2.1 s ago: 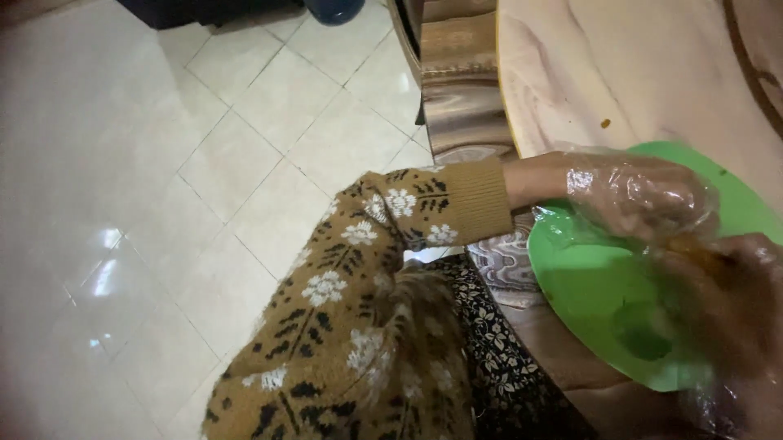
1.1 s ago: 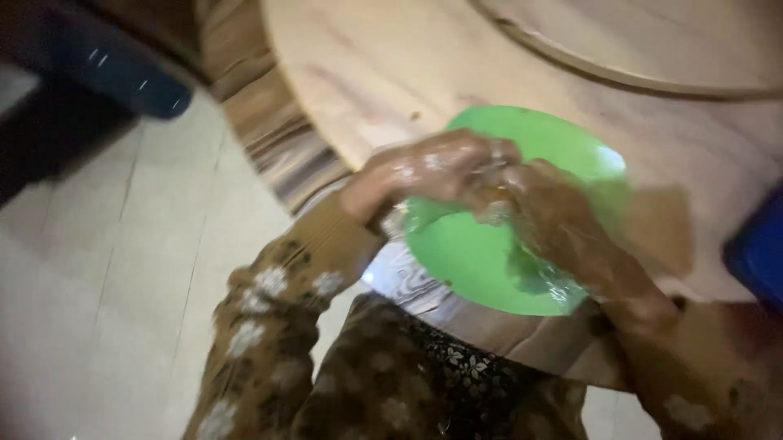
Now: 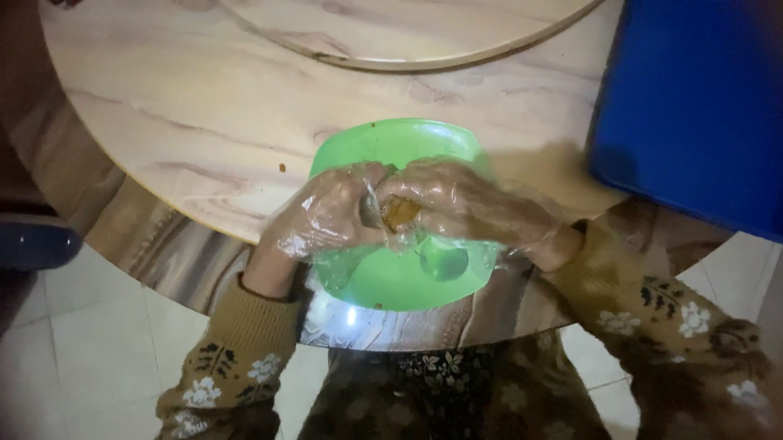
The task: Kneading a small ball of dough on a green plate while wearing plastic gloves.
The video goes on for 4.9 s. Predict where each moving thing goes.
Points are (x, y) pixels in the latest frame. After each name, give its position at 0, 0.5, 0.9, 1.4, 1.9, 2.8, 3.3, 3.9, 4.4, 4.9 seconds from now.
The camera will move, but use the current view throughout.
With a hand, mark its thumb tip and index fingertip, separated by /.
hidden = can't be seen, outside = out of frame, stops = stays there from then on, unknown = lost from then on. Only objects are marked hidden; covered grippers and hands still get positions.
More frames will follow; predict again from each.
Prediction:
small orange-brown dough ball: (400, 214) (397, 228) (397, 215) (422, 218) (405, 214) (393, 243) (393, 243) (386, 225) (381, 212) (384, 226)
left hand: (399, 226)/(397, 198) (416, 245)/(409, 235) (398, 221)/(388, 221) (405, 225)/(387, 207) (413, 225)/(397, 222) (493, 238)/(495, 251) (489, 325)/(484, 310) (346, 168)/(346, 163) (359, 158)/(353, 153) (356, 158)/(352, 143)
right hand: (408, 222)/(368, 190) (414, 242)/(394, 218) (433, 211)/(430, 229) (416, 201)/(411, 204) (406, 216)/(400, 197) (522, 103)/(497, 36) (394, 265)/(364, 198) (439, 246)/(394, 216) (383, 218)/(400, 223) (363, 257)/(357, 216)

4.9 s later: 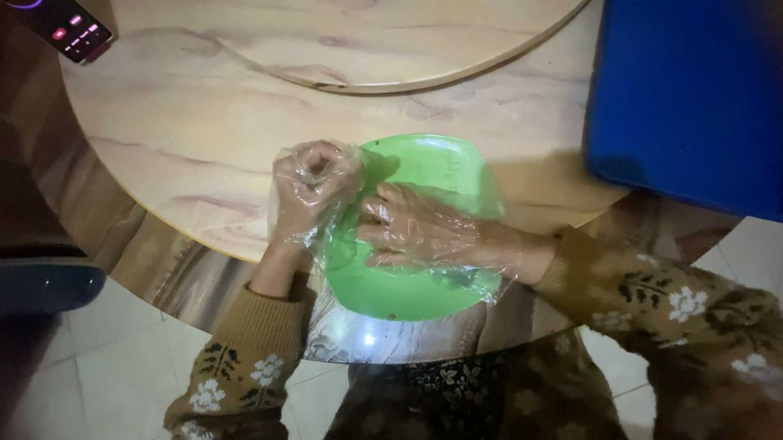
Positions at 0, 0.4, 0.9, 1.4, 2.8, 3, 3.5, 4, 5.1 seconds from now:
small orange-brown dough ball: (390, 236) (393, 244) (384, 211) hidden hidden hidden hidden hidden hidden
left hand: (357, 172)/(353, 158) (357, 175)/(355, 171) (359, 168)/(352, 169) (354, 166)/(348, 163) (351, 166)/(346, 167) (350, 169)/(344, 174) (350, 171)/(345, 171) (355, 167)/(349, 173) (362, 174)/(357, 176)
right hand: (372, 268)/(363, 228) (374, 240)/(387, 231) (388, 274)/(369, 233) (378, 272)/(360, 225) (367, 241)/(386, 230) (374, 275)/(357, 205) (364, 265)/(364, 248) (369, 267)/(382, 253) (377, 230)/(378, 222)

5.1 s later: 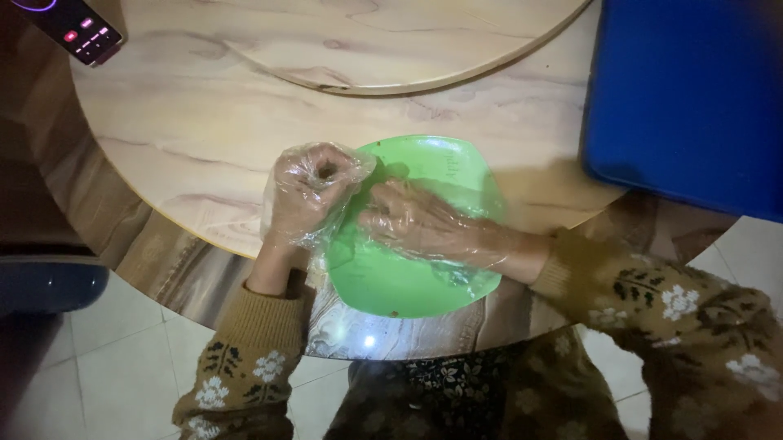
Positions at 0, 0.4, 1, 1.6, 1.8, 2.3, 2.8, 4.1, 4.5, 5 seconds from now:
small orange-brown dough ball: hidden (407, 234) (398, 239) (390, 243) hidden hidden hidden hidden hidden hidden
left hand: (365, 170)/(361, 173) (362, 175)/(358, 173) (377, 187)/(367, 181) (375, 191)/(365, 189) (371, 190)/(366, 185) stops
right hand: (379, 228)/(380, 221) (369, 239)/(394, 226) (378, 289)/(357, 240) (367, 251)/(369, 220) (374, 273)/(377, 228) (379, 296)/(381, 249) (372, 254)/(393, 233) (380, 285)/(386, 233) (381, 297)/(366, 241) (375, 269)/(396, 237)

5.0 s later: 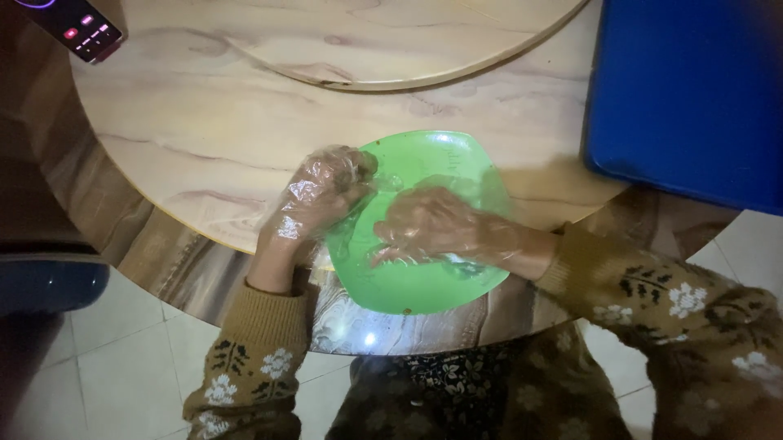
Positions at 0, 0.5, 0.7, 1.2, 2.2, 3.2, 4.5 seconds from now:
small orange-brown dough ball: hidden hidden hidden (399, 200) (407, 207) (411, 219) (402, 211)
left hand: (372, 185)/(371, 179) (372, 188)/(368, 183) (374, 186)/(369, 182) (371, 184)/(373, 173) (371, 189)/(370, 177) (401, 234)/(403, 222) (387, 232)/(388, 189)
right hand: (376, 264)/(398, 233) (376, 278)/(378, 230) (374, 278)/(366, 234) (407, 174)/(380, 187) (401, 222)/(390, 183) (418, 225)/(423, 211) (429, 196)/(414, 182)

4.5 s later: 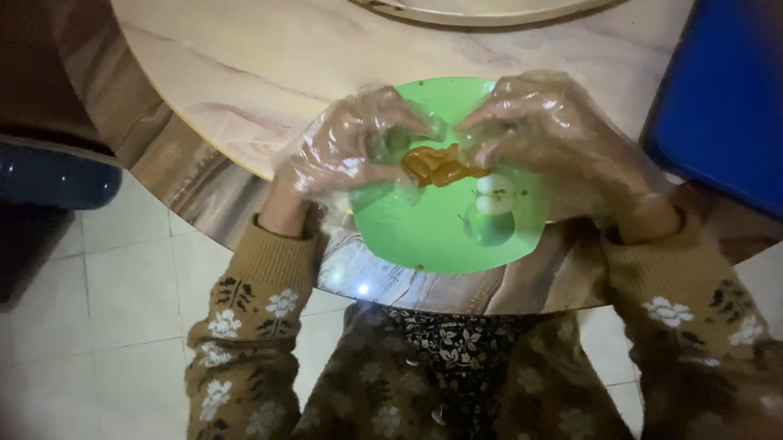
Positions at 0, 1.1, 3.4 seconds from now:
left hand: (421, 183)/(432, 136) (442, 174)/(449, 149) (343, 127)/(338, 125)
right hand: (475, 152)/(460, 134) (471, 186)/(458, 161) (517, 109)/(466, 129)

